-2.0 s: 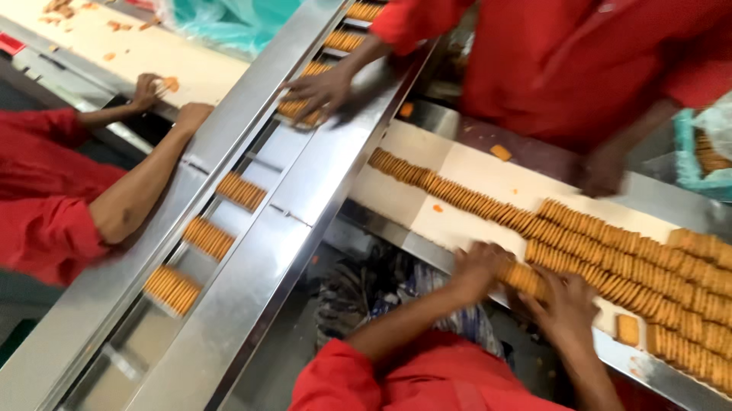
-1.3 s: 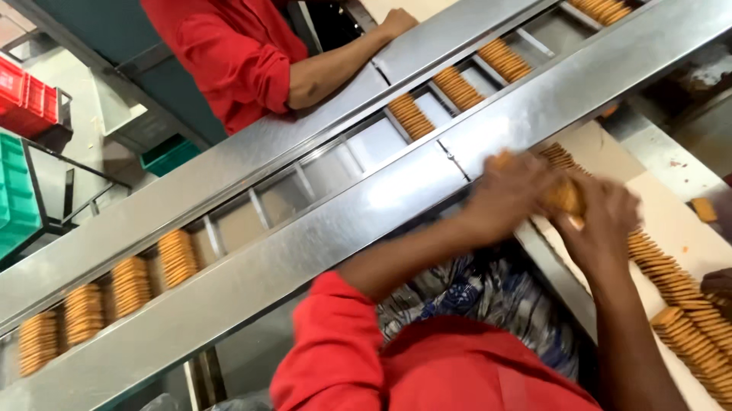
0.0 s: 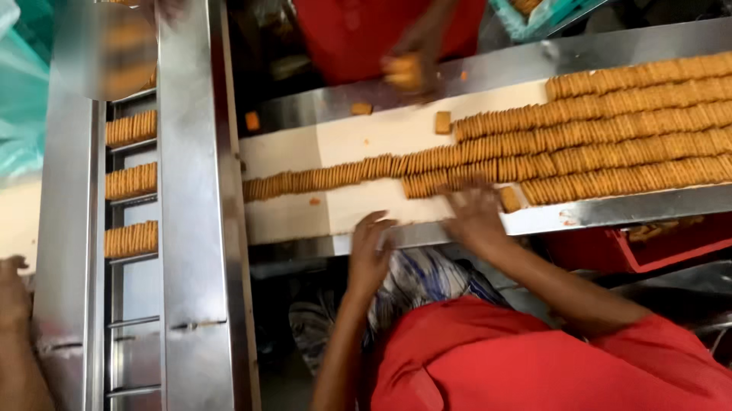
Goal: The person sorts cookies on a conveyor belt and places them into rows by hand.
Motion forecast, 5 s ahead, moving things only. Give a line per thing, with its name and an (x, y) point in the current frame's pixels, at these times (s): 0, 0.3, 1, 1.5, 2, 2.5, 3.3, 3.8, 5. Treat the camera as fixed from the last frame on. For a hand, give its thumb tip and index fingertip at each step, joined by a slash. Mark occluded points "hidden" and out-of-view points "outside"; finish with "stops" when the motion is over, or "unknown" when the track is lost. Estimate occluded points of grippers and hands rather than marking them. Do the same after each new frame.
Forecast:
stack of cookies: (440, 182) (452, 184) (308, 231) outside hidden hidden hidden hidden hidden
stack of cookies: hidden hidden hidden hidden hidden (409, 152) (107, 254) hidden hidden
left hand: (389, 235)/(390, 218) (439, 206)/(426, 175) (344, 242)/(303, 219) outside outside (361, 338)/(347, 285) (326, 353)/(319, 315) (364, 304)/(370, 273) (465, 224)/(453, 188)
right hand: (439, 223)/(436, 186) (467, 197)/(470, 166) (340, 243)/(313, 210) outside (342, 214)/(335, 179) (386, 182)/(388, 151) (122, 236)/(91, 226) (445, 271)/(436, 267) (483, 218)/(477, 181)

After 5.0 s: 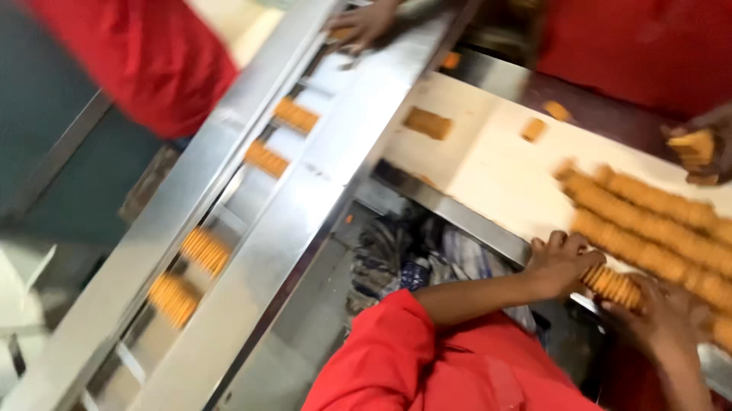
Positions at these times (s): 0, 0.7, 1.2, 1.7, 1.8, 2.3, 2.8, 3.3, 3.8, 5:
stack of cookies: (612, 285) (244, 251) (247, 161) hidden hidden hidden hidden hidden hidden hidden
stack of cookies: hidden hidden hidden hidden hidden (603, 233) (547, 219) (252, 225) hidden hidden
left hand: (583, 296)/(602, 258) (259, 273)/(246, 238) (231, 299)/(228, 260) (390, 245)/(389, 231) (442, 232)/(443, 217) (562, 242)/(581, 205) (544, 235)/(548, 201) (256, 240)/(241, 213) (269, 246)/(267, 223) (558, 218)/(567, 189)
right hand: (604, 306)/(629, 273) (280, 253)/(256, 220) (258, 160)/(248, 143) (447, 232)/(433, 215) (503, 250)/(502, 229) (614, 261)/(640, 232) (541, 237)/(559, 203) (278, 221)/(260, 196) (417, 198)/(397, 180) (563, 218)/(580, 194)

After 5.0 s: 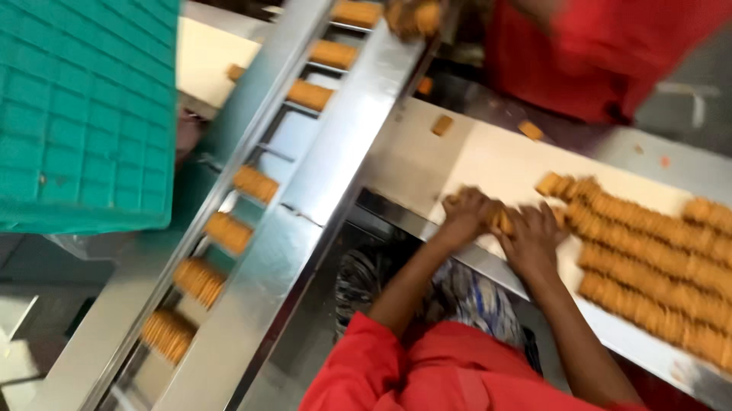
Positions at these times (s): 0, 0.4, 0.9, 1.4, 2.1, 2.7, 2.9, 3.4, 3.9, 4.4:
stack of cookies: (475, 211) (458, 195) (335, 271) (211, 250) hidden hidden hidden hidden hidden hidden
stack of cookies: (532, 219) (507, 222) (510, 215) (289, 201) hidden hidden hidden hidden hidden hidden
stack of cookies: hidden hidden hidden hidden hidden (568, 280) (563, 278) (487, 248) (160, 401) (115, 393)
stack of cookies: hidden hidden hidden hidden hidden (651, 319) (645, 313) (544, 266) (217, 301) hidden
left hand: (497, 234)/(500, 205) (479, 219)/(482, 198) (368, 288)/(363, 267) (238, 255)/(222, 229) (383, 292)/(386, 270) (579, 323)/(591, 285) (588, 316)/(592, 278) (520, 280)/(521, 245) (209, 390)/(177, 373) outside/(123, 384)
right hand: (498, 237)/(509, 212) (489, 236)/(511, 194) (487, 224)/(517, 198) (292, 223)/(258, 173) (419, 282)/(403, 271) (610, 328)/(634, 296) (612, 329)/(632, 292) (527, 286)/(533, 247) (224, 318)/(195, 290) (296, 239)/(271, 235)

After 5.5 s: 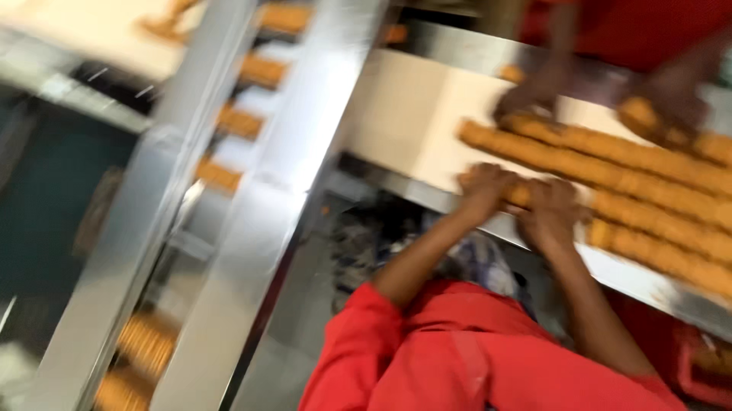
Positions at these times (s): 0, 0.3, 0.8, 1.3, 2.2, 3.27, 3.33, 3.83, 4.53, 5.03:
stack of cookies: (486, 185) (357, 139) (163, 216) hidden hidden hidden hidden hidden hidden hidden
stack of cookies: (538, 198) (520, 183) (219, 90) hidden hidden hidden hidden hidden hidden hidden
stack of cookies: hidden hidden hidden hidden (602, 240) (150, 336) (141, 340) (128, 325) hidden hidden
stack of cookies: hidden hidden hidden hidden (672, 271) (189, 173) (175, 158) hidden hidden hidden
left hand: (514, 214)/(519, 178) (391, 158)/(402, 135) (122, 176)/(105, 143) (242, 197)/(255, 182) (611, 281)/(635, 248) (190, 327)/(156, 312) (175, 340)/(148, 317) (216, 312)/(210, 285) (291, 274)/(284, 242) (439, 252)/(426, 218)
right hand: (511, 213)/(529, 183) (496, 196)/(514, 160) (219, 106)/(206, 80) (350, 237)/(327, 219) (652, 283)/(683, 255) (198, 200)/(177, 168) (181, 172)/(174, 154) (319, 154)/(316, 112) (288, 199)/(280, 159) (516, 234)/(530, 206)

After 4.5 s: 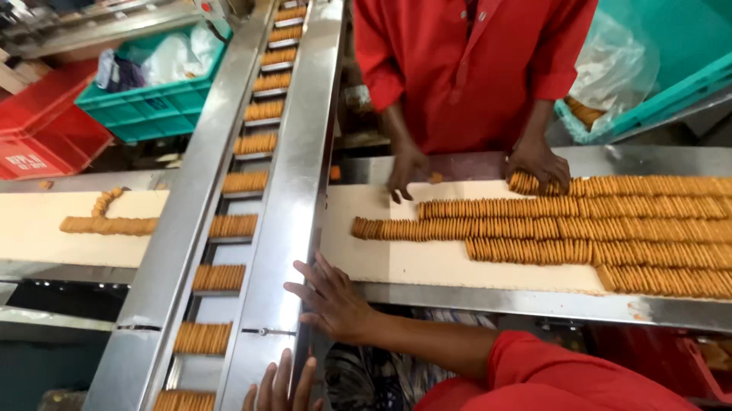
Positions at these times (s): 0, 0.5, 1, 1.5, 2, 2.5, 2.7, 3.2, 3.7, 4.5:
stack of cookies: hidden (499, 240) (498, 247) (470, 266) (352, 273) (187, 364) (187, 335) hidden hidden hidden
stack of cookies: hidden hidden (559, 250) (526, 265) (493, 237) (230, 281) (214, 261) hidden hidden hidden
left hand: (320, 392)/(307, 359) (448, 321)/(426, 294) (507, 267)/(492, 235) (504, 286)/(491, 255) (391, 283)/(385, 256) (184, 365)/(167, 355) (175, 376)/(161, 361) (251, 368)/(248, 359) (357, 335)/(364, 313) (591, 315)/(588, 277)
right hand: (301, 316)/(289, 281) (504, 286)/(504, 259) (540, 266)/(537, 235) (509, 284)/(505, 255) (482, 256)/(481, 224) (233, 303)/(214, 277) (216, 270)/(205, 252) (193, 272)/(180, 244) (409, 346)/(393, 314) (621, 310)/(620, 274)

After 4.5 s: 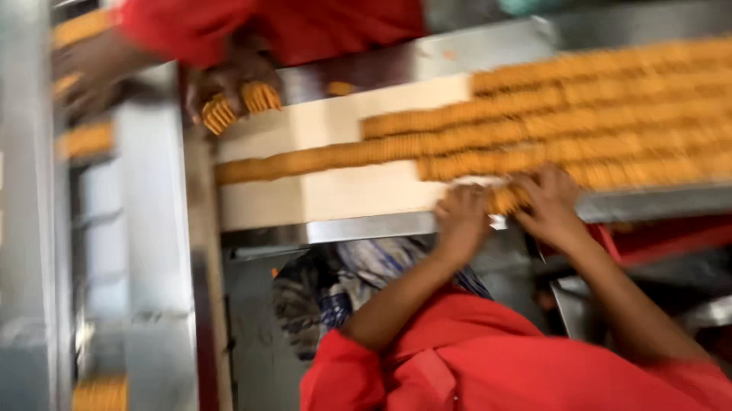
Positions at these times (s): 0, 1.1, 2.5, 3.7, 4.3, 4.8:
stack of cookies: (469, 200) (45, 237) hidden hidden hidden hidden
stack of cookies: (520, 196) (58, 165) hidden hidden hidden hidden
stack of cookies: hidden hidden (371, 188) (245, 323) (262, 356) (299, 348)
left hand: (489, 221)/(485, 186) (96, 280)/(70, 270) (398, 202)/(385, 173) (298, 323)/(255, 308) (305, 354)/(272, 350) (351, 361)/(314, 343)
right hand: (513, 212)/(512, 178) (58, 174)/(34, 146) (398, 203)/(394, 169) (359, 151)/(370, 108) unknown

